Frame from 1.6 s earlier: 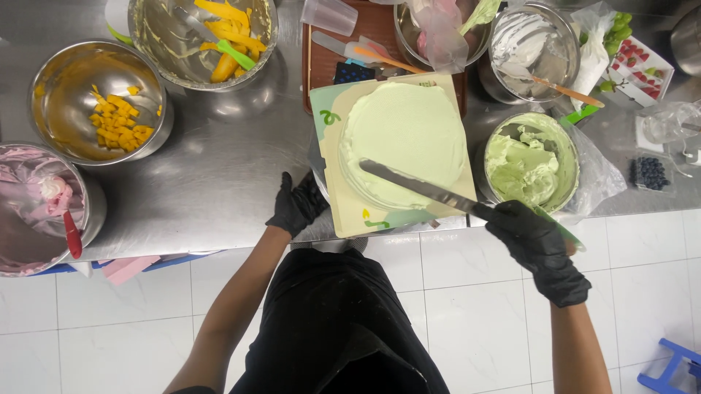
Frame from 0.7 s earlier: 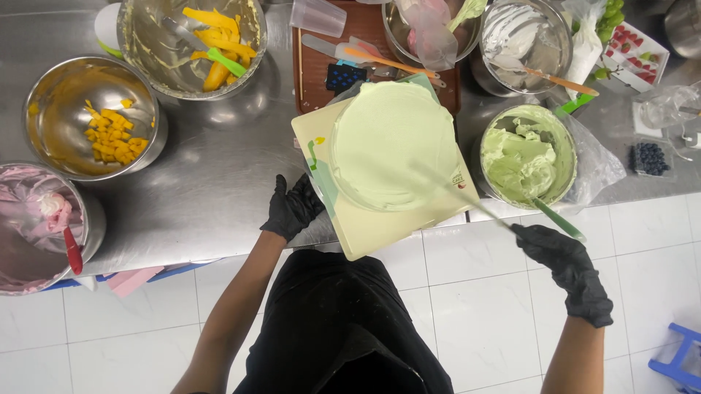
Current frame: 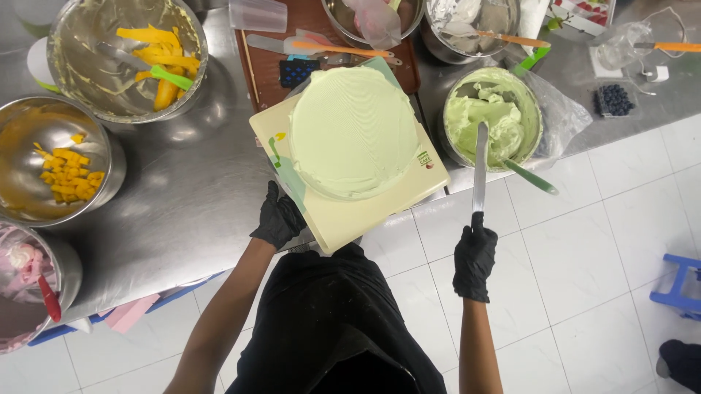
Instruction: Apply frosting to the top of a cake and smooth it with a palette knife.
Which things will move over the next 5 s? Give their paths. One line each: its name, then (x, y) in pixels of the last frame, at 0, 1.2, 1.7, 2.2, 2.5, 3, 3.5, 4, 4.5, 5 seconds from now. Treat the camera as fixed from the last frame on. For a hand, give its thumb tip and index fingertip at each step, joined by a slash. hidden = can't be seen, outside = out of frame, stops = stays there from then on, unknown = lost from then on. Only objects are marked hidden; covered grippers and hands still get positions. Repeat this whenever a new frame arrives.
palette knife with wooden handle: (479, 197) (489, 206) (512, 256) (401, 169) (329, 174) (326, 169) (339, 175) (349, 167) (371, 145) (360, 156)
green frosted cake on square board: (352, 137) (352, 137) (357, 137) (381, 128) (366, 122) (368, 124) (381, 117) (383, 115) (385, 106) (390, 111)
left hand: (272, 181)/(304, 185) (275, 178)/(303, 177) (255, 166)/(294, 166) (317, 191)/(333, 182) (288, 184)/(314, 178) (279, 178)/(316, 166) (280, 172)/(309, 154) (275, 166)/(310, 157) (282, 163)/(313, 149) (273, 160)/(307, 142)
right hand: (466, 230)/(480, 212) (489, 229)/(483, 217) (494, 291)/(492, 268) (450, 189)/(424, 159) (354, 136)/(396, 106) (334, 97)/(359, 89) (354, 101)/(367, 93) (375, 92)/(386, 85) (447, 72)/(454, 67) (397, 127)/(401, 122)

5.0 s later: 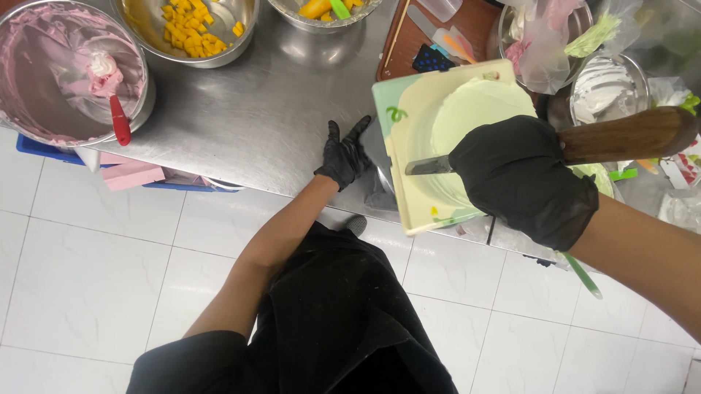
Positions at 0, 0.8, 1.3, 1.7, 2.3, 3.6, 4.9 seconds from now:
palette knife with wooden handle: (444, 164) (431, 172) (435, 179) (433, 183) (429, 179) (427, 189) (600, 247)
green frosted cake on square board: (471, 142) (456, 149) (462, 148) (464, 153) (454, 150) (459, 152) (451, 156)
round cake turntable: (383, 170) hidden hidden (376, 142) hidden hidden (362, 170)
left hand: (342, 119)/(381, 123) (340, 121)/(376, 127) (337, 122)/(377, 132) (333, 120)/(376, 131) (347, 143)/(379, 151) (340, 137)/(372, 138) (344, 137)/(373, 154)
right hand: (496, 160)/(504, 158) (479, 170)/(490, 173) (481, 169)/(496, 173) (478, 178)/(492, 178) (465, 183)/(478, 186) (461, 192)/(476, 193) (578, 299)/(587, 288)

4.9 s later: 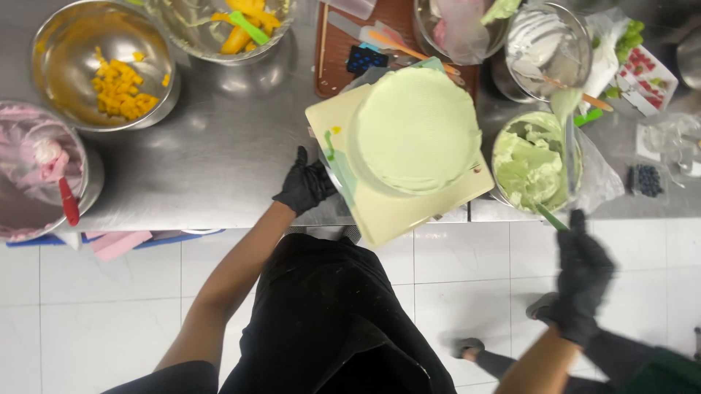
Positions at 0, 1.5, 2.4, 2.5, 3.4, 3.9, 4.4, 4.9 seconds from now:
palette knife with wooden handle: (572, 186) (469, 192) (452, 184) (430, 190) (486, 157) (473, 162) (455, 169) (432, 185)
green frosted cake on square board: (412, 137) (394, 128) (393, 134) (393, 134) (389, 136) (390, 132) stops
round cake turntable: (331, 175) hidden hidden hidden hidden (323, 204) (334, 206) (344, 208)
left hand: (304, 148)/(338, 157) (313, 154)/(343, 158) (295, 150)/(328, 161) (288, 145)/(322, 154) (285, 152)/(319, 162) (286, 149)/(312, 150) (278, 143)/(316, 155) (284, 149)/(315, 159)
right hand: (565, 242)/(570, 228) (464, 232)/(475, 219) (455, 220)/(461, 214) (444, 223)/(449, 208) (478, 200)/(487, 174) (464, 209)/(467, 189) (455, 216)/(458, 192) (451, 220)/(455, 207)

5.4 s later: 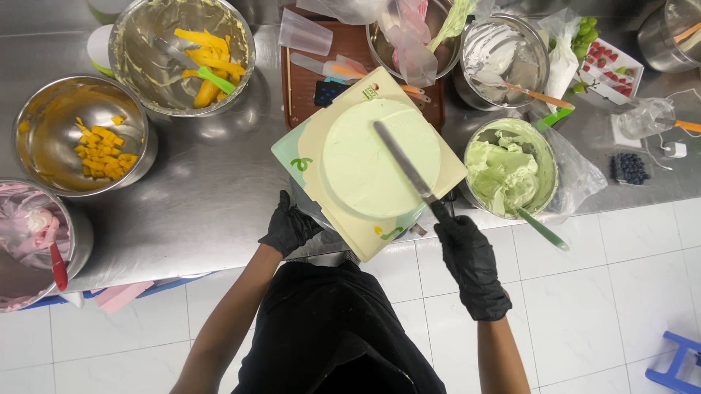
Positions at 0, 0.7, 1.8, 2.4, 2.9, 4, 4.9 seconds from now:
palette knife with wooden handle: (424, 190) (417, 195) (404, 199) (409, 214) (443, 204) (428, 212) (397, 219)
round cake turntable: (313, 211) (299, 171) (300, 169) (307, 199) (343, 231) (317, 208) hidden
left hand: (281, 190)/(313, 193) (269, 182)/(305, 183) (302, 195)/(324, 190) (297, 194)/(327, 195) (309, 195)/(327, 195) (282, 181)/(317, 181) (343, 224)/(356, 215)
right hand: (442, 227)/(445, 223) (438, 232)/(437, 217) (433, 228)/(428, 205) (437, 243)/(437, 239) (452, 245)/(454, 221) (440, 253)/(441, 232) (417, 253)/(417, 240)

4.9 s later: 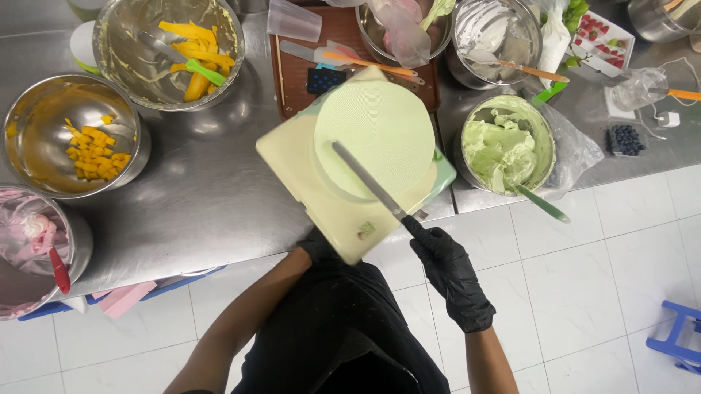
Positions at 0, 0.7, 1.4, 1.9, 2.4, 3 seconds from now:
palette knife with wooden handle: (395, 209) (428, 184) (400, 203) (494, 174) (477, 235) (536, 210)
green frosted cake on square board: (370, 144) (381, 140) (377, 142) (376, 139) (375, 140) (392, 141)
round cake turntable: hidden (331, 213) (299, 176) (308, 191) (308, 196) (314, 201)
left hand: (342, 217)/(354, 207) (324, 194)/(350, 203) (290, 176)/(323, 175) (317, 196)/(341, 194) (338, 212)/(349, 203) (275, 178)/(312, 173)
right hand: (416, 242)/(417, 229) (439, 228)/(442, 200) (414, 245)/(414, 217) (478, 221)/(490, 202) (455, 269)/(471, 254) (516, 234)/(536, 217)

